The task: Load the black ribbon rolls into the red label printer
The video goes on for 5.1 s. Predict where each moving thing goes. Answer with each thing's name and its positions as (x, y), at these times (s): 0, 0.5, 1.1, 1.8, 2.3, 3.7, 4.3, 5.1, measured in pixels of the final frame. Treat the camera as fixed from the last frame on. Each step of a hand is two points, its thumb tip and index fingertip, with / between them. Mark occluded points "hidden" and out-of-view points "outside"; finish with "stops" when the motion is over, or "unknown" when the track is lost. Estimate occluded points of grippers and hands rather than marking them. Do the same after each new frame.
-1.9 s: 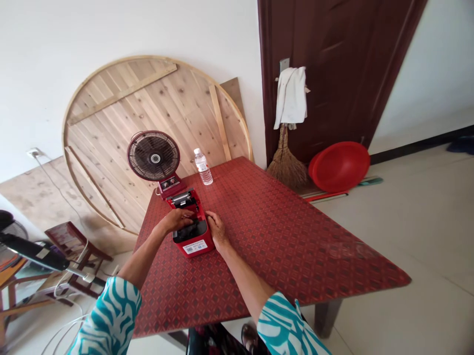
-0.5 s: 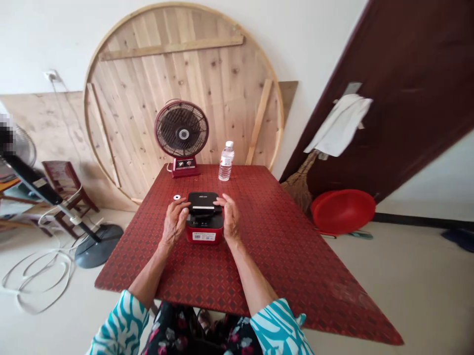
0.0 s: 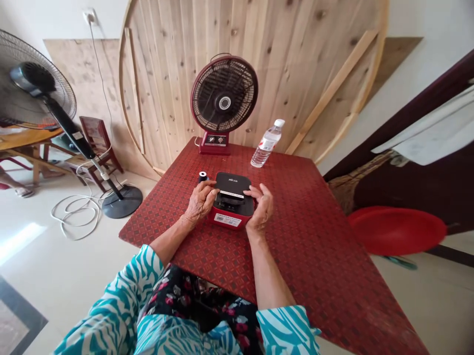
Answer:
black ribbon roll: hidden hidden hidden hidden (230, 197) hidden (188, 193) (193, 189)
left hand: (214, 191)/(220, 194) (211, 191)/(214, 184) (216, 191)/(211, 182) (213, 196)/(212, 185) (213, 198)/(212, 187) unknown

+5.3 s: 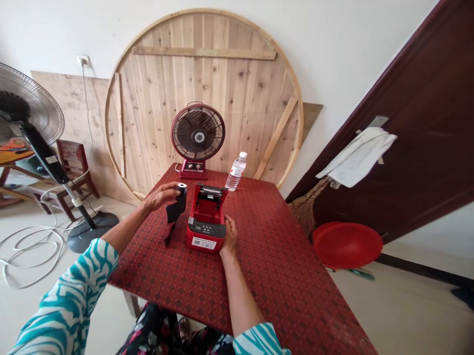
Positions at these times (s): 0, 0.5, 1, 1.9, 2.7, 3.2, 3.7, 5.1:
black ribbon roll: (181, 195) (205, 212) (205, 215) stops
left hand: (181, 194)/(186, 190) (206, 217)/(209, 213) (209, 215)/(212, 216) (187, 205)/(192, 204) (193, 220)/(200, 217) (191, 229)/(191, 209) (192, 218)/(189, 211) (190, 222)/(190, 212)
right hand: (226, 220)/(222, 216) (226, 220)/(222, 215) (225, 220)/(221, 215) (238, 201)/(234, 194) (236, 217)/(224, 212) (236, 219)/(231, 209) unknown

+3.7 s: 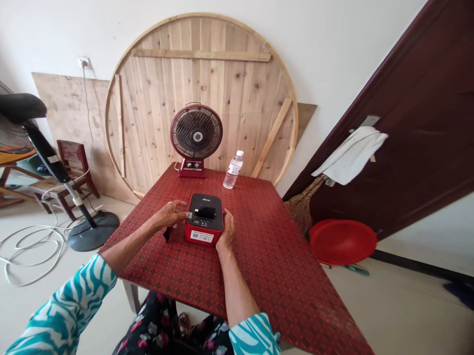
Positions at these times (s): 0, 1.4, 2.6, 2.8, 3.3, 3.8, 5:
black ribbon roll: (173, 208) (173, 208) (173, 208) (173, 208) (173, 208) (173, 208) (203, 208)
black ribbon roll: (206, 211) (206, 211) (206, 209) (206, 209) (204, 197) (182, 201) (186, 197)

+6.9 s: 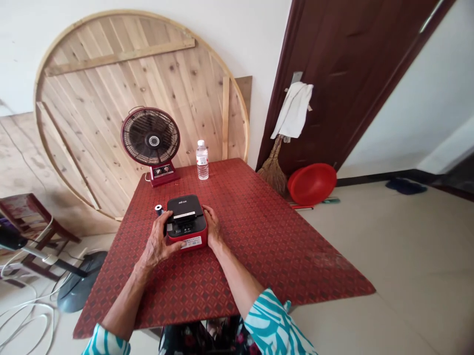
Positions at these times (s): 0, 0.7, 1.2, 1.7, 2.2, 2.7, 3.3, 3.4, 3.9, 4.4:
left hand: (182, 241)/(170, 212) (181, 240)/(174, 215) (153, 215)/(143, 202) (157, 215)/(156, 207) (167, 223)/(167, 211) (170, 226)/(171, 215) (165, 221)/(163, 209) (155, 215)/(154, 207) (182, 214)/(188, 214) (183, 213)/(189, 210)

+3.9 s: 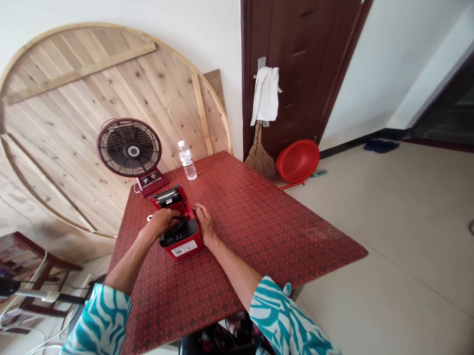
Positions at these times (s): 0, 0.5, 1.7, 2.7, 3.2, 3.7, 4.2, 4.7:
black ribbon roll: (178, 222) (177, 217) hidden (138, 231) stops
black ribbon roll: (150, 219) (150, 219) (150, 219) (178, 219) stops
left hand: (176, 221)/(182, 219) (176, 220)/(181, 215) (153, 222)/(152, 218) (176, 220)/(181, 218) (157, 207)/(159, 203) (152, 204)/(151, 196) (155, 220)/(160, 218) (161, 234)/(167, 228)

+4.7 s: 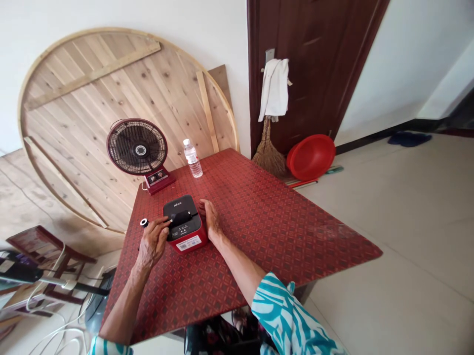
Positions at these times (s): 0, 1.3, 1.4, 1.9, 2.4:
left hand: (166, 229)/(172, 224) (166, 230)/(167, 221) (167, 231)/(167, 221) (167, 232)/(168, 222) (163, 227)/(163, 219)

